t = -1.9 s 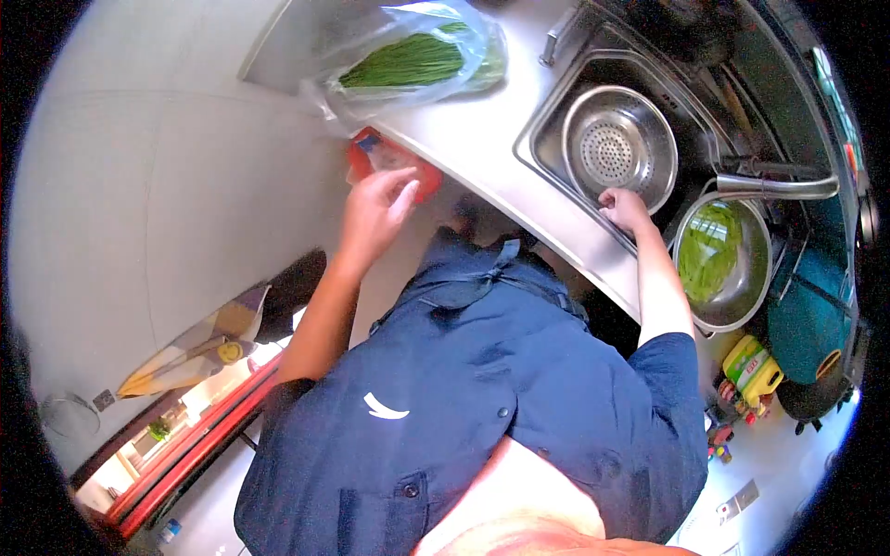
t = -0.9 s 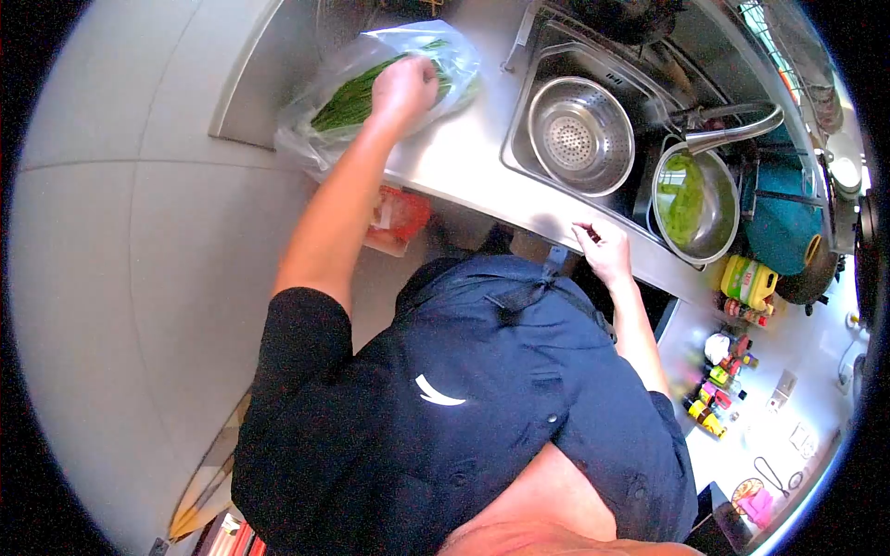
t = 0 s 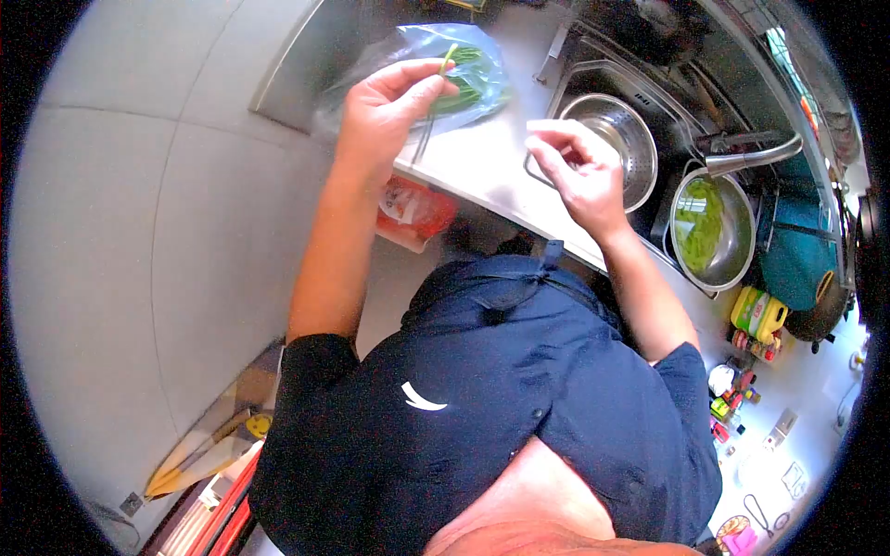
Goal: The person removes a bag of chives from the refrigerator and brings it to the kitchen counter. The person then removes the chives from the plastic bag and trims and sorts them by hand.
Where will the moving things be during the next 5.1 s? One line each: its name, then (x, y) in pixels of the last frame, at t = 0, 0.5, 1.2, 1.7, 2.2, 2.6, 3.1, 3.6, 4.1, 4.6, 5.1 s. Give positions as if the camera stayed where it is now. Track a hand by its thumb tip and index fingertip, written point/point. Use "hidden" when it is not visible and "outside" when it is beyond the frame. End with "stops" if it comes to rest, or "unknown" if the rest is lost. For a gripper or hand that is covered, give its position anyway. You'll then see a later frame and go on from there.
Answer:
handful of green chives: (431, 114) (479, 185) (512, 138) (507, 131) (506, 130) (494, 128) (495, 129) (465, 139) (379, 175) (332, 201) (266, 234)
left hand: (440, 78)/(447, 66) (488, 131)/(503, 129) (453, 87)/(463, 87) (433, 79)/(442, 74) (422, 79)/(431, 72) (423, 82)/(432, 71) (421, 78)/(429, 68) (385, 89)/(395, 78) (291, 164)/(297, 150) (262, 208)/(263, 194) (227, 249)/(225, 237)
right hand: (533, 151)/(533, 133) (501, 111)/(499, 100) (576, 159)/(547, 168) (599, 180)/(572, 188) (589, 203)/(577, 197) (588, 203)/(580, 199) (583, 207)/(576, 204) (560, 212)/(561, 211) (500, 205)/(501, 209) (460, 203)/(466, 212) (425, 204)/(427, 199)

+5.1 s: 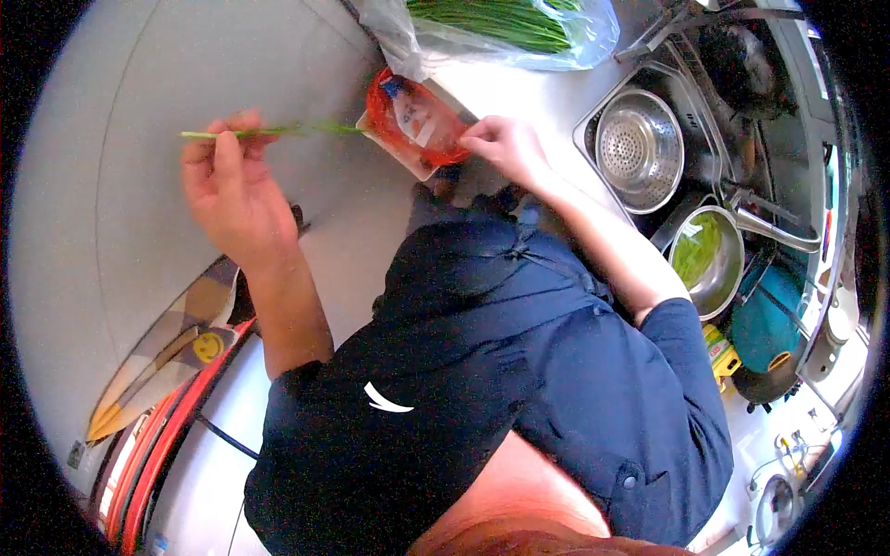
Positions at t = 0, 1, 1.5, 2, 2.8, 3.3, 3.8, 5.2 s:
handful of green chives: (278, 131) (418, 141) (555, 84) (587, 264) (574, 472) (570, 530) (602, 522) (527, 409)
left hand: (215, 144)/(216, 126) (409, 98)/(420, 91) (560, 91)/(566, 83) (520, 120)/(520, 114) (634, 461)/(635, 452) (619, 513)/(620, 510) (607, 521)/(605, 518) (542, 402)/(544, 393)
right hand: (466, 140)/(467, 134) (491, 154)/(489, 142) (600, 170)/(600, 159) (573, 170)/(571, 155) (481, 473)/(478, 469) (467, 514)/(468, 520) (467, 501)/(471, 503) (456, 472)/(443, 476)

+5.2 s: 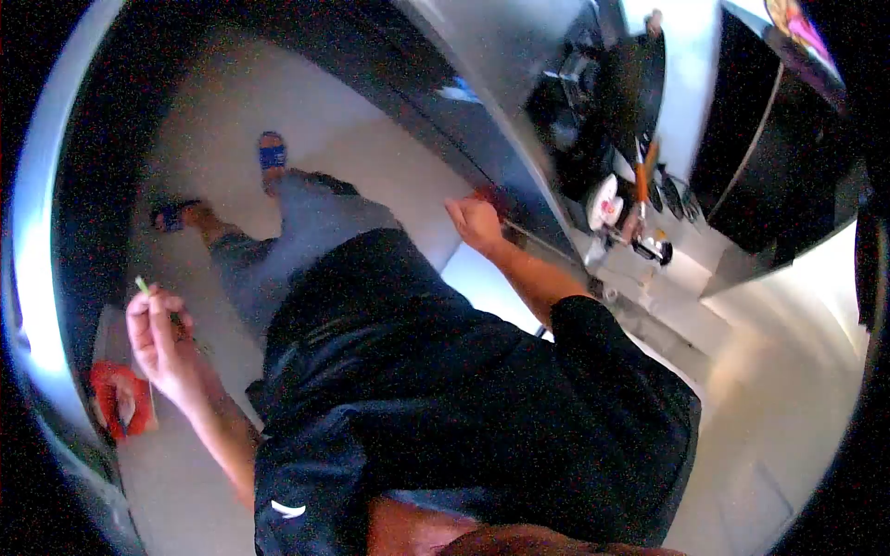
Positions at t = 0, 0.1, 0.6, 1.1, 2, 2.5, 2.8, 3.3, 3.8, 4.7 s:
handful of green chives: (170, 314) (139, 331) (140, 544) (165, 549) hidden hidden hidden hidden hidden hidden
left hand: (154, 302)/(153, 288) (140, 333)/(139, 323) (140, 545)/(133, 539) (165, 553)/(158, 546) unknown
right hand: (459, 202)/(468, 214) (408, 196)/(419, 204) unknown

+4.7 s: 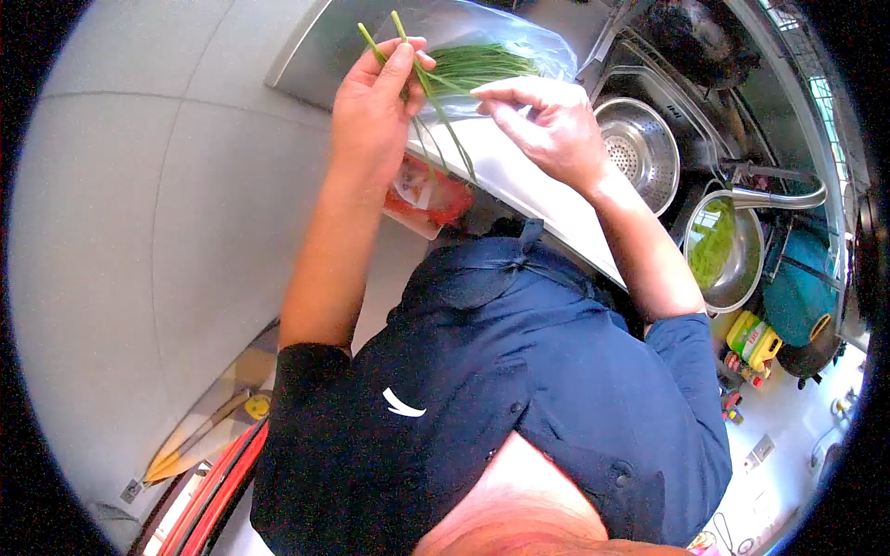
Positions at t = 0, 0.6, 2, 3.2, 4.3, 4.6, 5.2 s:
handful of green chives: (428, 95) (418, 103) (484, 114) (303, 192) (309, 202) (309, 201) (318, 192)
left hand: (401, 49)/(421, 44) (364, 44)/(383, 35) (407, 22)/(411, 19) (236, 176)/(247, 158) (269, 184)/(282, 170) (267, 184)/(279, 170) (277, 173)/(289, 157)
right hand: (491, 106)/(480, 96) (490, 110)/(471, 101) (568, 182)/(553, 180) (431, 184)/(424, 179) (455, 69)/(450, 66) (452, 66)/(454, 63) (457, 87)/(453, 87)

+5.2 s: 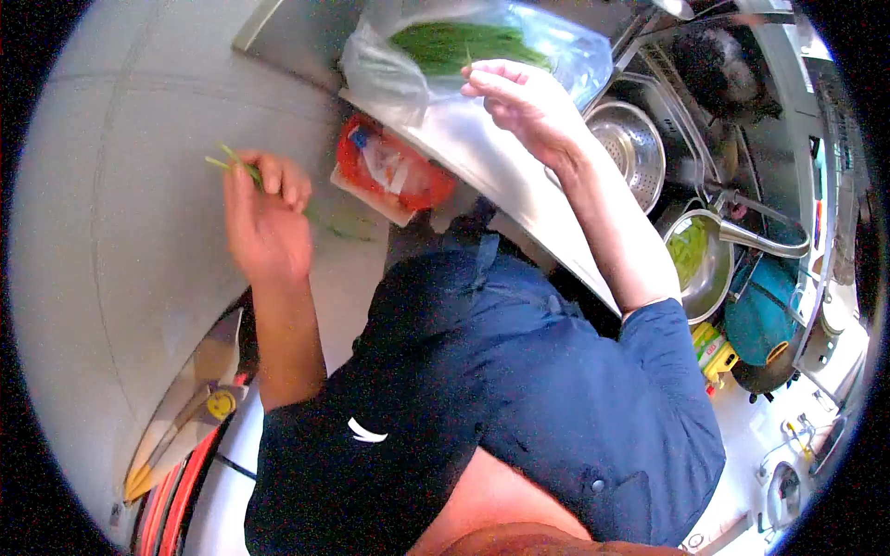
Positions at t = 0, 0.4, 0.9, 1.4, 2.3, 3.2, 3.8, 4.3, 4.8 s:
handful of green chives: (289, 199) (275, 210) (285, 210) (284, 215) (288, 214) (292, 187) (334, 119) (542, 78) (475, 97)
left hand: (237, 173)/(254, 153) (221, 180)/(237, 162) (226, 181)/(243, 163) (225, 187)/(241, 171) (231, 185)/(248, 168) (243, 163)/(267, 143) (320, 58)/(365, 27) outside outside
right hand: (473, 80)/(465, 77) (405, 177)/(396, 167) (530, 74)/(531, 72) (525, 79)/(529, 71) (514, 40)/(519, 30) (526, 16)/outside outside (673, 24)/(669, 4) (600, 40)/(571, 16)

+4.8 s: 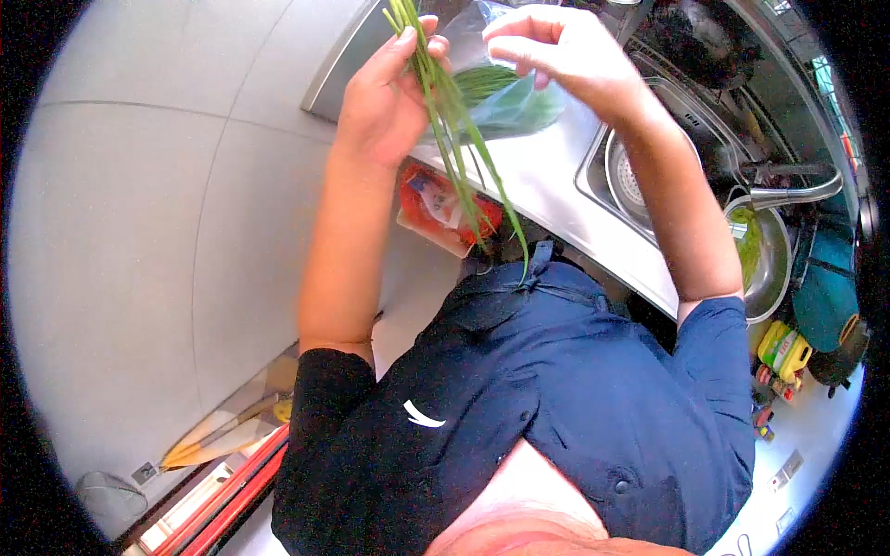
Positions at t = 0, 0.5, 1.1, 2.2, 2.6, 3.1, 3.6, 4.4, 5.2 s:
handful of green chives: (448, 111) (450, 111) (466, 96) (476, 101) (462, 105) (456, 133) (464, 133) (454, 129) (335, 242)
left hand: (405, 36)/(436, 26) (392, 47)/(409, 42) (416, 47)/(433, 41) (427, 49)/(441, 44) (370, 52)/(383, 44) (358, 69)/(368, 61) (359, 71)/(368, 64) (346, 79)/(356, 71) (248, 235)/(255, 217)
right hand: (495, 46)/(487, 40) (483, 92)/(480, 93) (478, 72)/(479, 69) (471, 66)/(469, 68) (523, 73)/(507, 55) (539, 144)/(519, 149) (547, 150)/(534, 143) (528, 158)/(515, 154) (471, 224)/(465, 219)

